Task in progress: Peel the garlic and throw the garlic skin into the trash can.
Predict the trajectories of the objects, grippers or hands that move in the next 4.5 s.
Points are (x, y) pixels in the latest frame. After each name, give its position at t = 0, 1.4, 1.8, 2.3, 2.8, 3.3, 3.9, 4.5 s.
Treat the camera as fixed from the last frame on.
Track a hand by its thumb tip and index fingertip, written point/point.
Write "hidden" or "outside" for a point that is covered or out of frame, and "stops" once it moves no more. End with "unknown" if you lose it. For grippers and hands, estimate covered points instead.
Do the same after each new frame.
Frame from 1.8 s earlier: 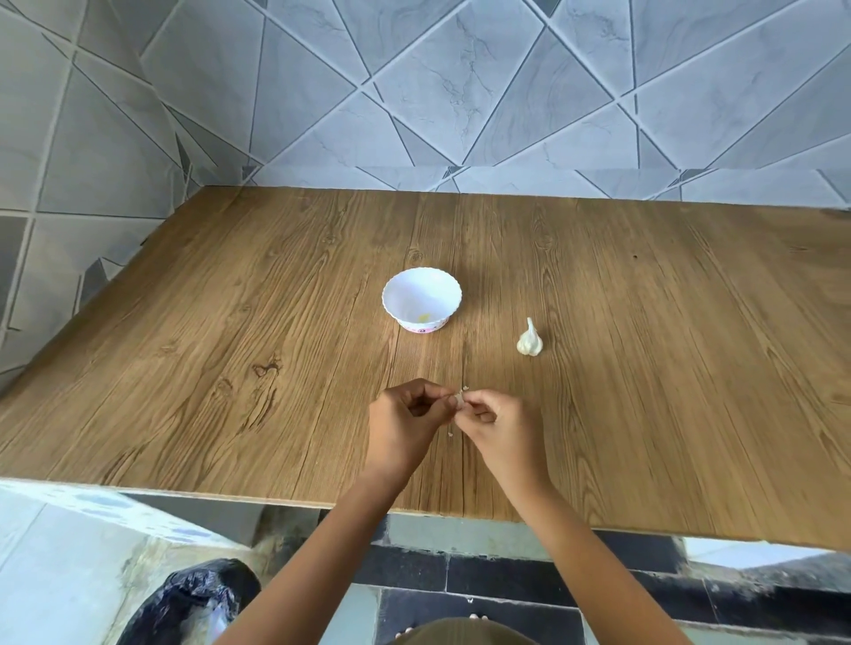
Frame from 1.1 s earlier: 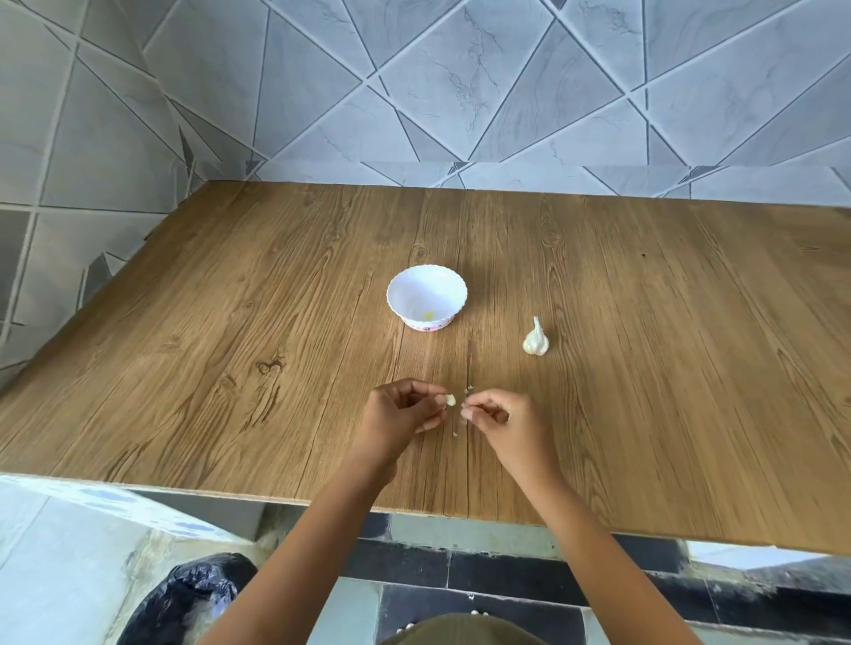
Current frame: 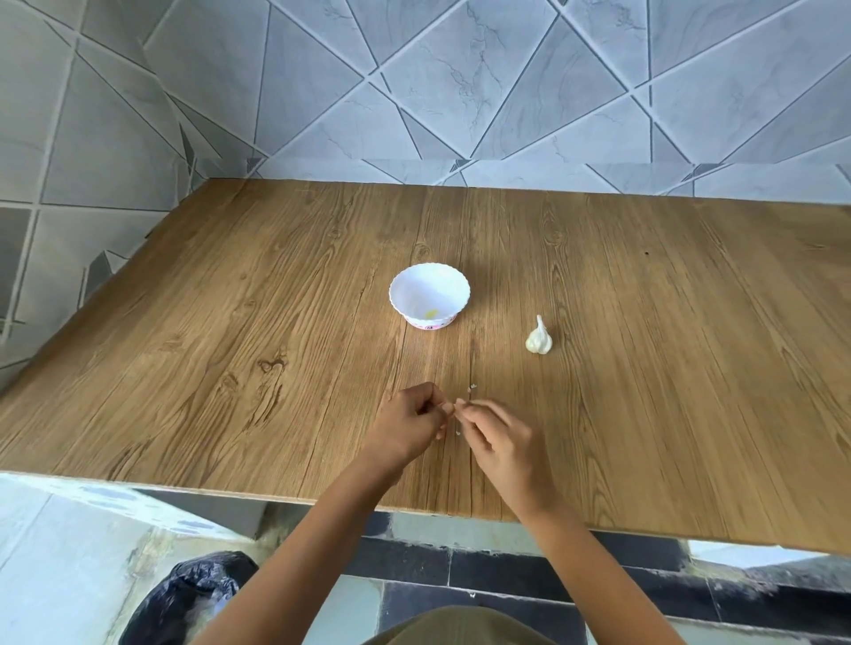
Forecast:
small garlic clove: (449, 406) (457, 399) (459, 391) (460, 389) (460, 391) (472, 391) stops
left hand: (447, 404)/(447, 418) (455, 390)/(458, 397) (454, 390)/(461, 393) (456, 385)/(458, 388) (457, 385)/(454, 399) (449, 394)/(442, 398) (464, 397)/(468, 392) (469, 399)/(467, 401)
right hand: (461, 412)/(460, 405) (461, 404)/(459, 387) (463, 398)/(461, 382) (464, 391)/(459, 387) (463, 393)/(456, 386) (473, 392)/(469, 380) (471, 394)/(468, 389) (470, 399)/(468, 395)

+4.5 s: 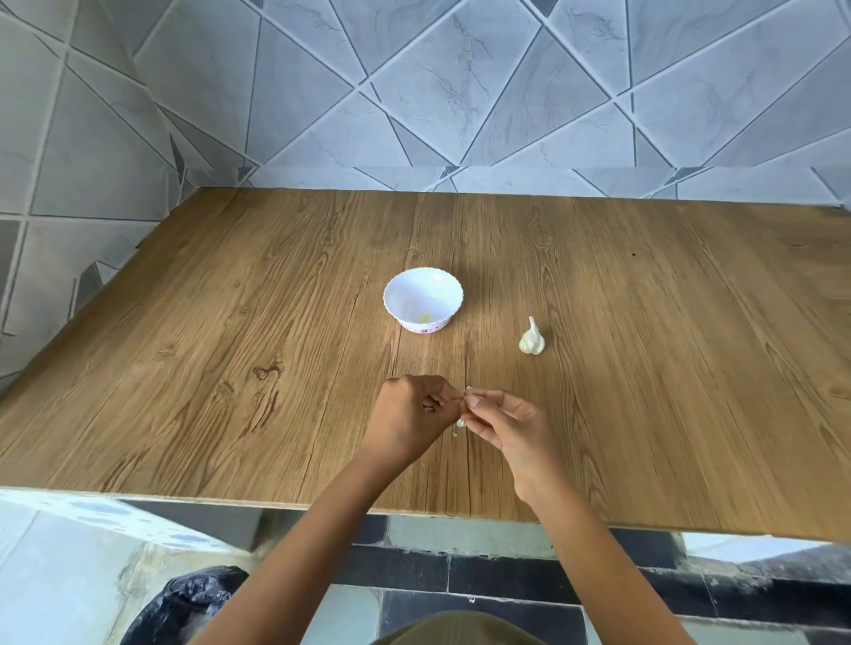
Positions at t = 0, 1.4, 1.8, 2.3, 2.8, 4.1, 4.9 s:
small garlic clove: (465, 398) (465, 397) (470, 393) (409, 373) (365, 364) stops
bunch of garlic skins: (460, 424) (460, 424) (460, 424) (460, 424) (460, 424) hidden (425, 407)
left hand: (465, 400)/(463, 402) (450, 405)/(457, 395) (465, 391)/(461, 387) (406, 373)/(403, 375) (360, 361)/(357, 354) (401, 395)/(410, 393) (417, 387)/(427, 388)
right hand: (466, 400)/(464, 396) (466, 404)/(471, 386) (476, 396)/(477, 390) (465, 403)/(459, 387) (462, 416)/(467, 387) (459, 427)/(437, 416) (426, 398)/(415, 392)

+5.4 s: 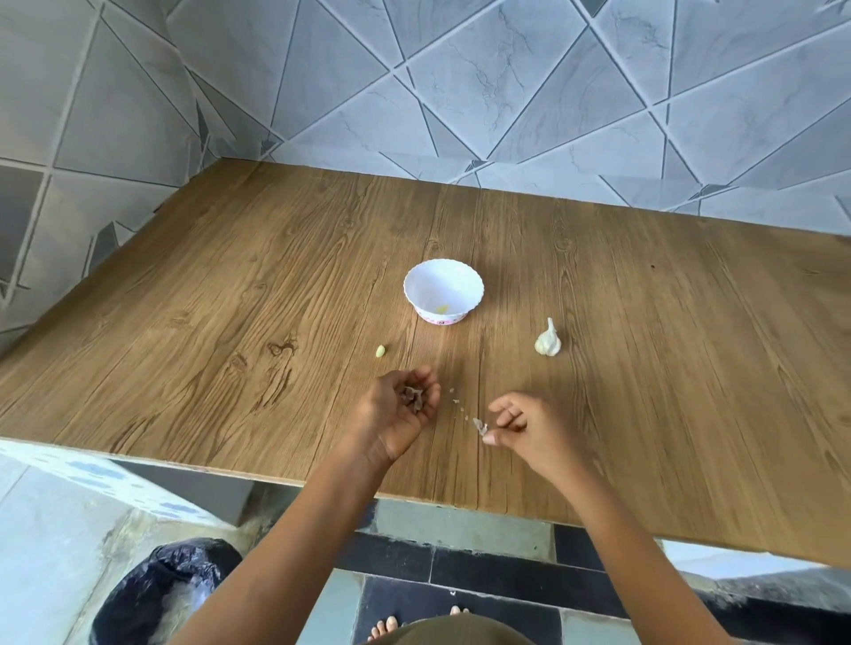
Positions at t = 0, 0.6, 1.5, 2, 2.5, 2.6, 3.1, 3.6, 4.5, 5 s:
bunch of garlic skins: (412, 396) (402, 398) (420, 404) (430, 404) (389, 400) (388, 401) (401, 396) (403, 397) (412, 403) (422, 402)
left hand: (412, 373)/(434, 371) (401, 371)/(422, 370) (422, 380)/(441, 379) (433, 383)/(451, 382) (389, 377)/(408, 374) (385, 377)/(407, 374) (399, 374)/(419, 369) (401, 374)/(423, 371) (410, 378)/(431, 377) (425, 379)/(441, 381)
right hand: (482, 435)/(484, 405) (455, 408)/(443, 376) (462, 385)/(463, 375) (439, 394)/(435, 390) (424, 423)/(426, 404) (436, 428)/(435, 407) (472, 425)/(488, 378) (448, 452)/(478, 412) (459, 376)/(459, 384) (431, 399)/(440, 398)

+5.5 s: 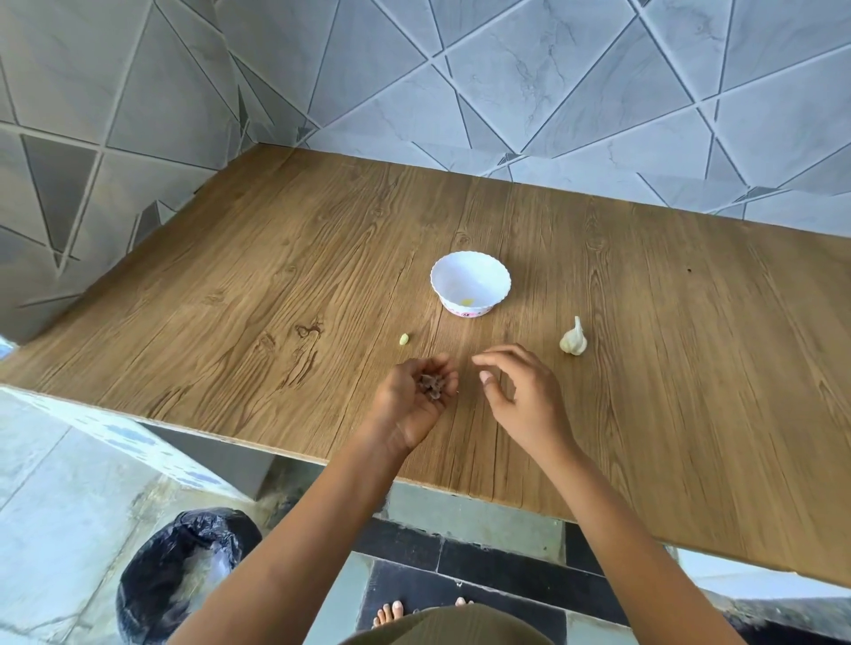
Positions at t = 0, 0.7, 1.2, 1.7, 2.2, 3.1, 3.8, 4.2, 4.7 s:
bunch of garlic skins: (429, 386) (422, 389) (441, 389) (273, 471) outside (178, 585) hidden hidden hidden
left hand: (428, 361)/(452, 360) (418, 366)/(440, 365) (441, 366)/(463, 365) (260, 446)/(280, 431) outside/(4, 627) (157, 596)/(169, 583) (146, 591)/(158, 573) (103, 572)/(87, 570) outside/(5, 463)
right hand: (483, 374)/(473, 361) (464, 371)/(463, 375) (454, 371)/(461, 375) (313, 430)/(296, 413) (72, 573)/(53, 562) (183, 567)/(177, 562) (177, 580)/(182, 583) (125, 533)/(134, 512) (15, 502)/(77, 443)

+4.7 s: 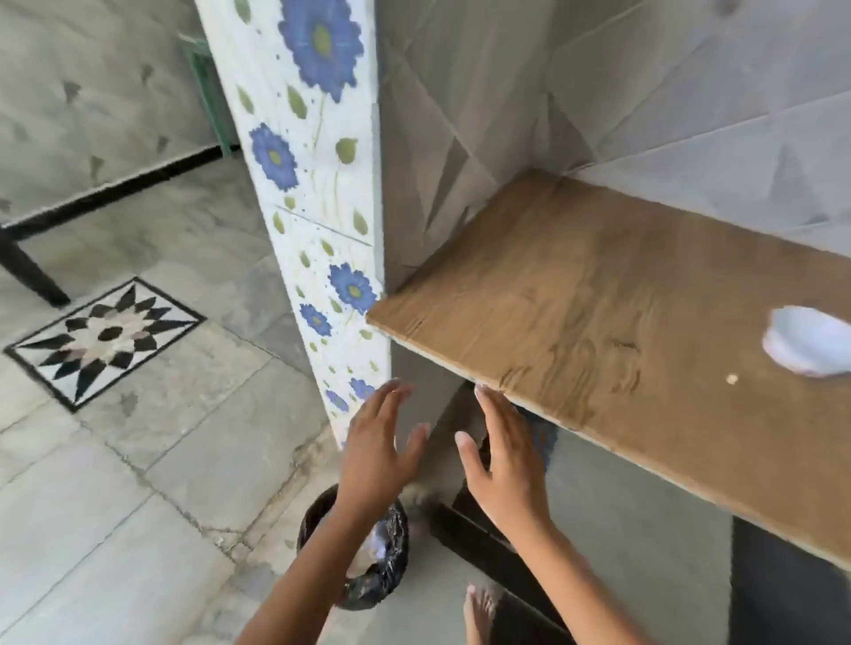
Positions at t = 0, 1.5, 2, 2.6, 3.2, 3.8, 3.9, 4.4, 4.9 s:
small garlic clove: (731, 379) (840, 345) hidden hidden hidden hidden hidden hidden hidden
left hand: (430, 422)/(413, 388) (840, 336)/(841, 343) outside outside outside outside outside outside outside
right hand: (459, 424)/(473, 390) outside outside outside outside outside outside outside outside

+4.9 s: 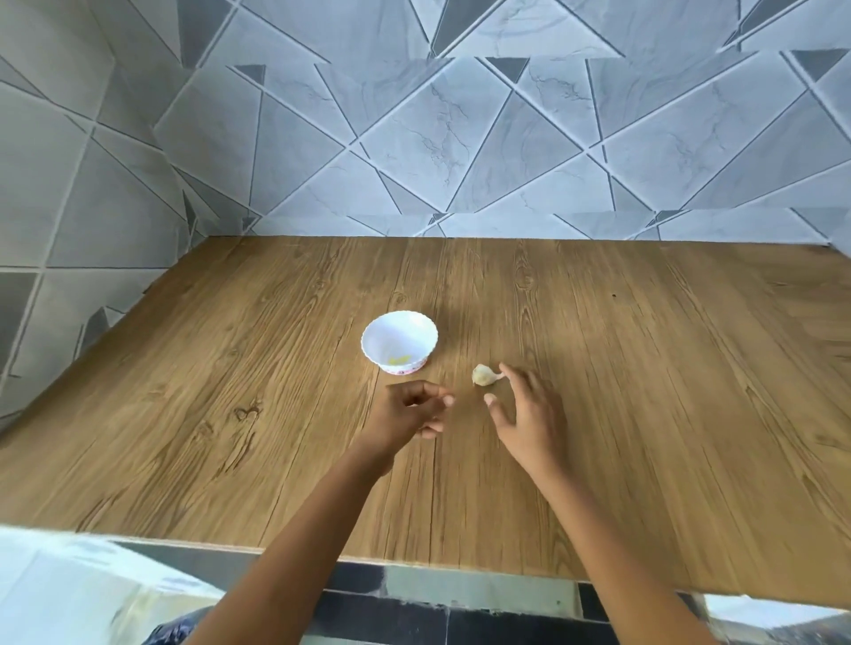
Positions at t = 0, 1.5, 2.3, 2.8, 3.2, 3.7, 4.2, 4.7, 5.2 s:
pale garlic clove: (447, 399) (432, 465) (422, 443) (428, 438) (440, 429) (429, 444) (429, 451) (428, 448) (431, 442)
thin garlic sliver: hidden hidden (425, 449) (470, 414) (491, 391) stops
left hand: (452, 400)/(451, 400) (434, 463)/(431, 461) (423, 442)/(426, 441) (423, 434)/(426, 434) (436, 425)/(440, 424) (426, 442)/(430, 439) (424, 453)/(427, 456) (423, 447)/(427, 444) (411, 438)/(411, 439)
right hand: (488, 397)/(501, 373) (468, 467)/(482, 432) (427, 447)/(424, 436) (471, 413)/(474, 403) (499, 392)/(500, 383) (431, 454)/(431, 438) (428, 449)/(430, 451) (431, 452)/(427, 452) (433, 454)/(433, 437)

